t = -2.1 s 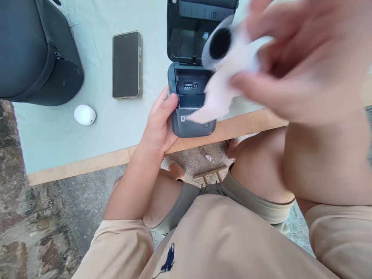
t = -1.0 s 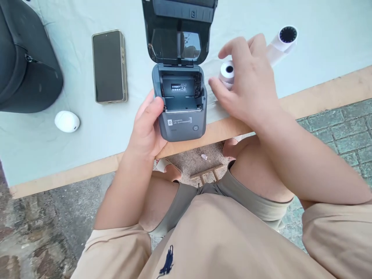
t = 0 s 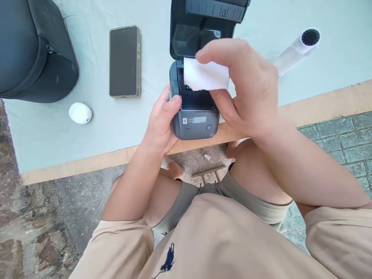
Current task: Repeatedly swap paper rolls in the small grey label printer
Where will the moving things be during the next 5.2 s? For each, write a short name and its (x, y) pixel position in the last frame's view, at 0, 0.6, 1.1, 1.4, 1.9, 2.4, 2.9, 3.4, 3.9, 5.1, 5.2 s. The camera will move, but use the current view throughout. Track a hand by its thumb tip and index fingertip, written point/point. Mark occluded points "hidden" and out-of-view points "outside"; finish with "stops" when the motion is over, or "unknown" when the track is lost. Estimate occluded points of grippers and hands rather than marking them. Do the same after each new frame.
small grey label printer: (195, 98) (190, 103) (197, 100) (195, 98) (197, 99) (197, 104) (196, 102) (198, 99) (201, 103) (198, 100) (197, 102)
thick paper roll with small core: (206, 74) (195, 104) (202, 106) (200, 106) (203, 120) (200, 129) (200, 125) (201, 106) (204, 94) (253, 82) (243, 84)
left hand: (178, 88)/(190, 84) (177, 96)/(185, 89) (200, 124)/(189, 82) (200, 123)/(191, 84) (201, 133)/(189, 81) (181, 103)/(184, 80) (165, 83)/(191, 78) (172, 83)/(191, 80) (187, 98)/(198, 83) (182, 88)/(190, 85) (182, 89)/(191, 85)
right hand: (210, 87)/(193, 65) (200, 121)/(200, 116) unknown

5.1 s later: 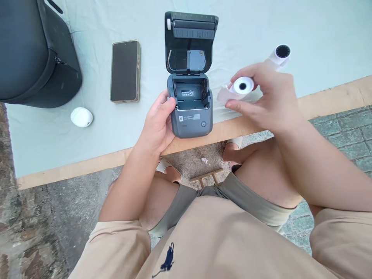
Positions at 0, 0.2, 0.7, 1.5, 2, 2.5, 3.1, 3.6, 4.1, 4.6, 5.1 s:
small grey label printer: (190, 104) (189, 105) (190, 104) (189, 106) (188, 108) (190, 108) (191, 107) (190, 109) stops
thin paper roll with wide black core: (276, 60) (276, 60) (271, 60) (192, 90) (188, 101) (189, 109) (194, 113) (189, 129) stops
thick paper roll with small core: (239, 88) (232, 90) (235, 91) stops
left hand: (175, 94)/(183, 91) (176, 95)/(184, 91) (176, 94)/(184, 90) (175, 98)/(180, 91) (175, 98)/(183, 92) (190, 121)/(184, 94) (193, 126)/(186, 94) (182, 107)/(185, 94) (181, 104)/(188, 94) (167, 92)/(187, 93) (163, 89)/(187, 92)
right hand: (224, 105)/(228, 87) (223, 107)/(226, 79) (255, 73)/(260, 45) (206, 95)/(187, 84) (201, 99)/(202, 104) (201, 116)/(202, 109) (216, 91)/(212, 70) (204, 119)/(196, 95) (201, 119)/(195, 94) (206, 112)/(200, 93) (199, 123)/(194, 85)

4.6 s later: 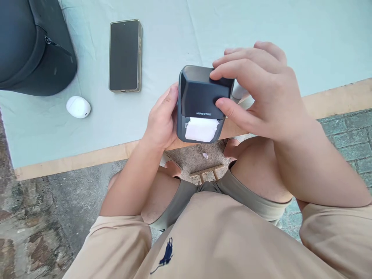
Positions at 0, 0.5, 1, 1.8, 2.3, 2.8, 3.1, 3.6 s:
small grey label printer: (203, 103) (200, 102) (200, 101) (199, 102) (200, 101) (202, 95) stops
thin paper roll with wide black core: (202, 126) (199, 125) (198, 122) (202, 101) (245, 78) (338, 29) (316, 41) (302, 60)
left hand: (174, 79)/(196, 82) (170, 75)/(196, 81) (167, 78)/(195, 82) (186, 90)/(195, 88) (182, 85)/(196, 83) (184, 84)/(199, 78) (185, 86)/(197, 79) (185, 87)/(197, 81)
right hand: (218, 104)/(213, 81) (210, 116)/(206, 72) (213, 118)/(213, 69) (207, 101)/(205, 86) unknown

